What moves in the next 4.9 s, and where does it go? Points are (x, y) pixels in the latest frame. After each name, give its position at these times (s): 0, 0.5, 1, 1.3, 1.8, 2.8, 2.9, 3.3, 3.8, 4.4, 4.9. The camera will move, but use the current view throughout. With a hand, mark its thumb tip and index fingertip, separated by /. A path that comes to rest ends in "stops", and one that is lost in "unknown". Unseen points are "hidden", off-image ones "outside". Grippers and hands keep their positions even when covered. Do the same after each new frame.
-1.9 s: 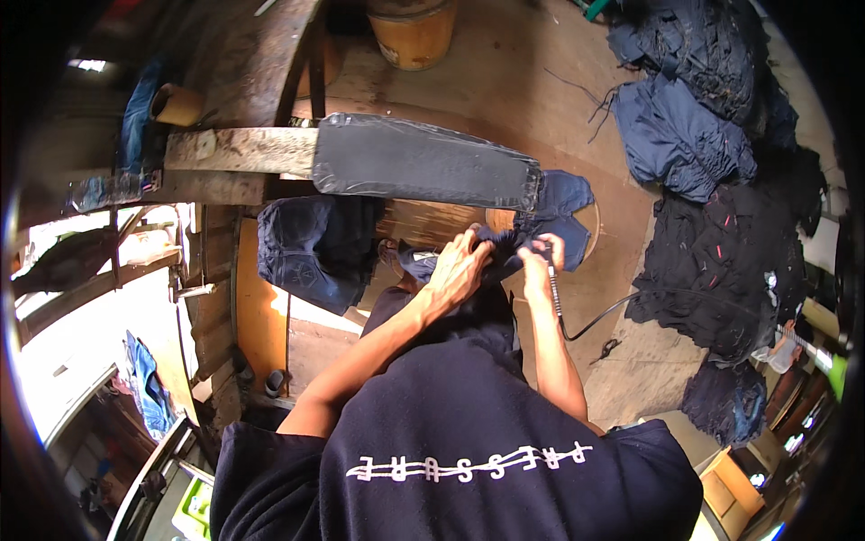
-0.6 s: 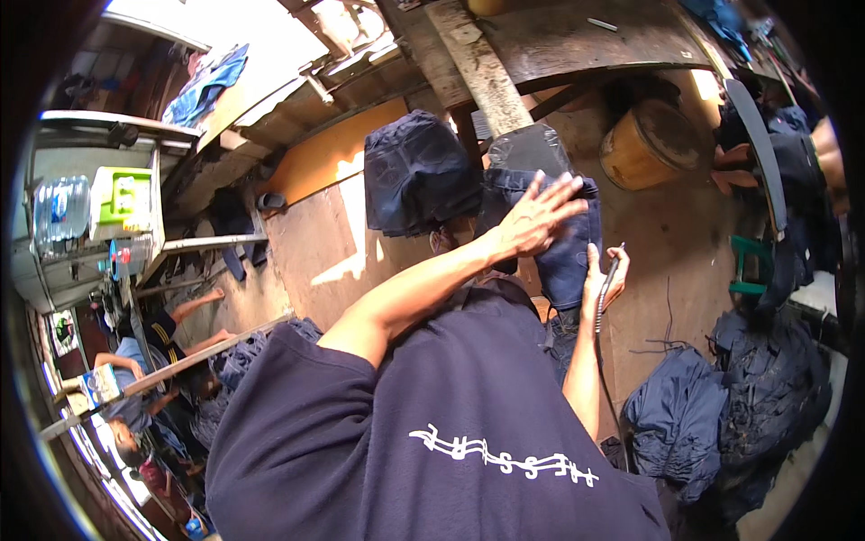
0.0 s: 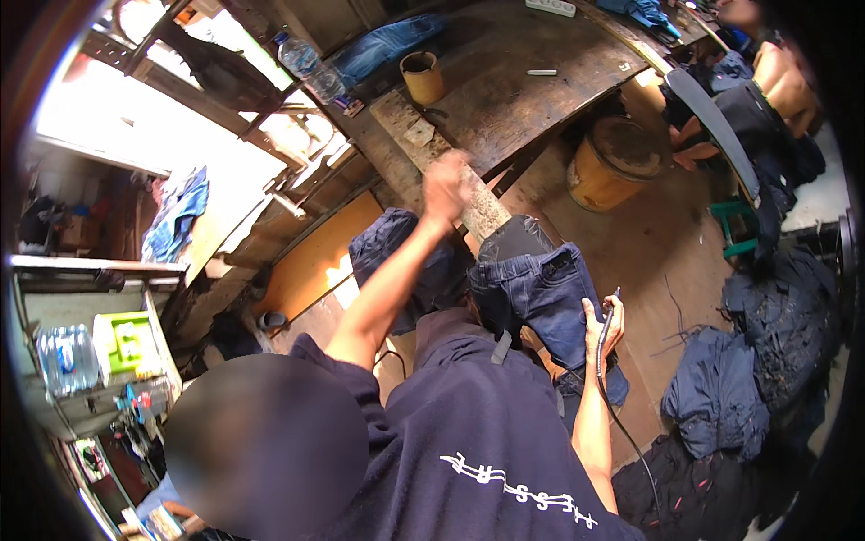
dark blue denim shorts: (543, 295) (545, 300) (548, 298) (547, 297) (540, 305) (562, 310) (561, 306) (557, 301) (548, 301) stops
black pen-shaped rotary grinder: (605, 329) (600, 312) (599, 306) (595, 302) (590, 302) (594, 303) (601, 310) (573, 322) (577, 320) (556, 322) (556, 321)
small flat wooden piece with a hole: (420, 133) (490, 158) (563, 258) (557, 261) (545, 275) (560, 281) (558, 278) (556, 274) (553, 272) stops
left hand: (470, 185)/(464, 163) (484, 165)/(483, 150) (556, 262)/(566, 246) (550, 261)/(553, 247) (546, 267)/(550, 251) (552, 298)/(561, 278) (550, 298)/(562, 278) (544, 292)/(558, 275) (537, 271)/(560, 258) (535, 294)/(563, 268) (534, 291)/(559, 266)
right hand: (586, 299)/(607, 296) (577, 283)/(596, 280) (580, 276)/(591, 273) (577, 273)/(586, 272) (575, 276)/(583, 275) (587, 279)/(591, 280) (594, 286)/(596, 282) (567, 311)/(573, 296) (571, 311)/(579, 296) (555, 312)/(558, 296) (553, 313)/(555, 295)

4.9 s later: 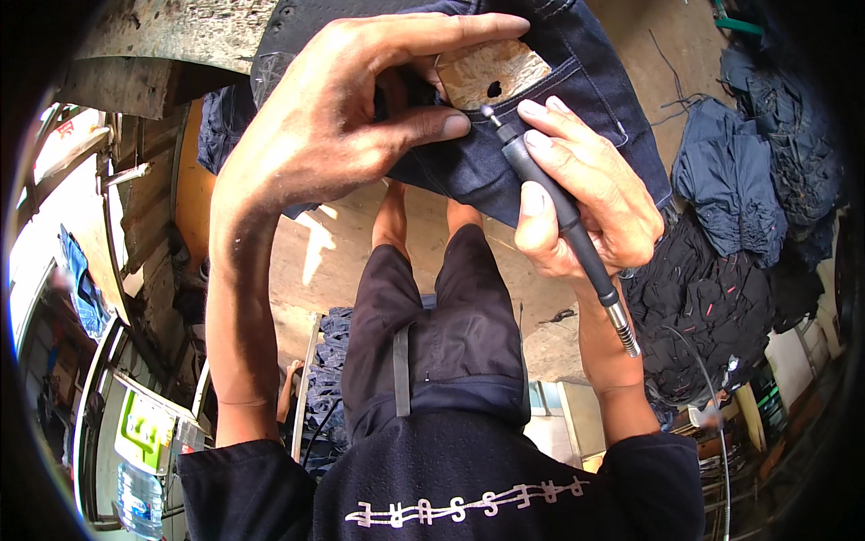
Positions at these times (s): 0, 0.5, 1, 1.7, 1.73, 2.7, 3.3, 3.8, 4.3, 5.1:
dark blue denim shorts: (507, 151) (506, 150) (507, 150) (521, 148) (522, 149) (520, 152) (536, 156) (526, 147) stops
black pen-shaped rotary grinder: (558, 210) (562, 206) (562, 207) (609, 193) (606, 194) (595, 191) (645, 169) (631, 171) (631, 169) (652, 169)
small flat wooden piece with a hole: (491, 74) (489, 74) (490, 73) (509, 69) (511, 71) (515, 72) (518, 69) (512, 75) (513, 74) (520, 71)
left hand: (464, 126)/(521, 31) (464, 123)/(526, 28) (467, 122)/(522, 26) (498, 116)/(505, 18) (497, 116)/(503, 20) (505, 115)/(513, 19) (517, 126)/(508, 24) (508, 125)/(504, 25) (508, 125)/(504, 25) (506, 112)/(510, 27)
right hand: (541, 177)/(538, 127) (543, 178)/(538, 124) (544, 175)/(538, 128) (595, 164)/(599, 115) (589, 168)/(594, 119) (579, 161)/(577, 112) (630, 139)/(634, 89) (612, 136)/(615, 91) (613, 137)/(612, 90) (644, 146)/(647, 98)

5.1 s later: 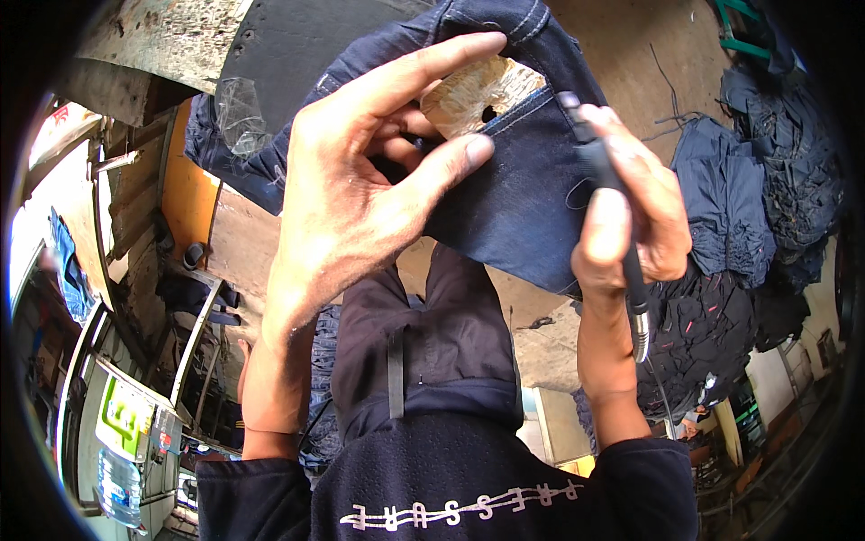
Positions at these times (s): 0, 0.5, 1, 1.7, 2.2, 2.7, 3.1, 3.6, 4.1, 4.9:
dark blue denim shorts: (500, 169) (459, 165) (460, 161) (467, 163) (470, 136) (509, 135) (379, 53) (298, 57) (360, 96) hidden
black pen-shaped rotary grinder: (615, 210) (515, 255) (511, 251) (514, 252) (664, 267) (627, 283) (619, 199) (670, 184) (538, 266) (537, 266)
small flat wooden piece with a hole: (482, 96) (449, 100) (453, 97) (455, 98) (130, 34) hidden hidden hidden hidden hidden
left hand: (462, 141)/(475, 48) (408, 114)/(470, 54) (413, 102)/(473, 42) (414, 110)/(482, 36) unknown
right hand: (610, 183)/(619, 131) (505, 227)/(501, 173) (495, 212)/(492, 165) (501, 211)/(502, 163) (704, 251)/(681, 191) (602, 208)/(650, 201) (565, 115)/(598, 98) (662, 108)/(645, 80) (496, 224)/(495, 203) (495, 225)/(494, 206)

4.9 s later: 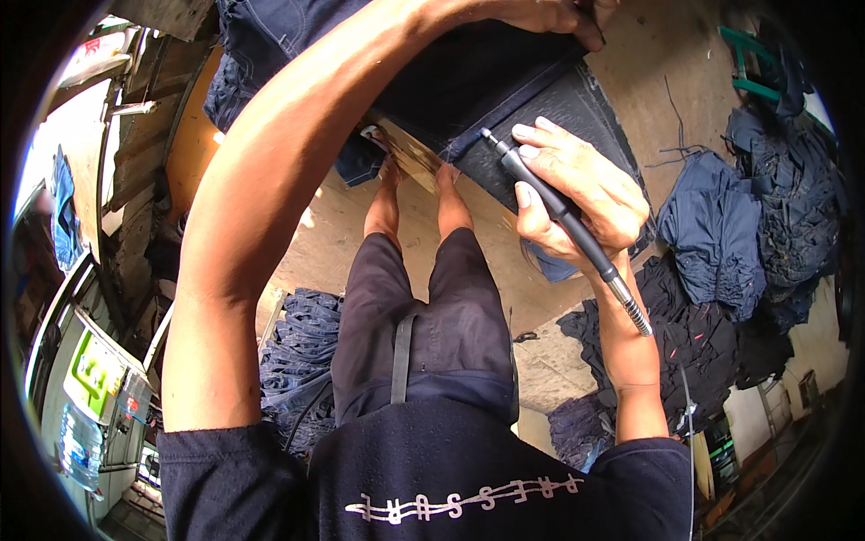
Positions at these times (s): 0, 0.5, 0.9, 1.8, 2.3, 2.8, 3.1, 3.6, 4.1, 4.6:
dark blue denim shorts: hidden hidden (421, 65) (392, 36) (419, 58) (418, 59) (418, 63) stops
black pen-shaped rotary grinder: (562, 216) (575, 206) (587, 200) (614, 200) (564, 234) (560, 232) (568, 229) (580, 222) (595, 216) (596, 216)
right hand: (525, 176)/(528, 154) (540, 162)/(547, 138) (558, 153)/(561, 124) (590, 154)/(599, 123) (533, 190)/(539, 162) (524, 193)/(528, 172) (539, 187)/(542, 157) (557, 175)/(562, 147) (573, 164)/(584, 136) (576, 165)/(584, 137)

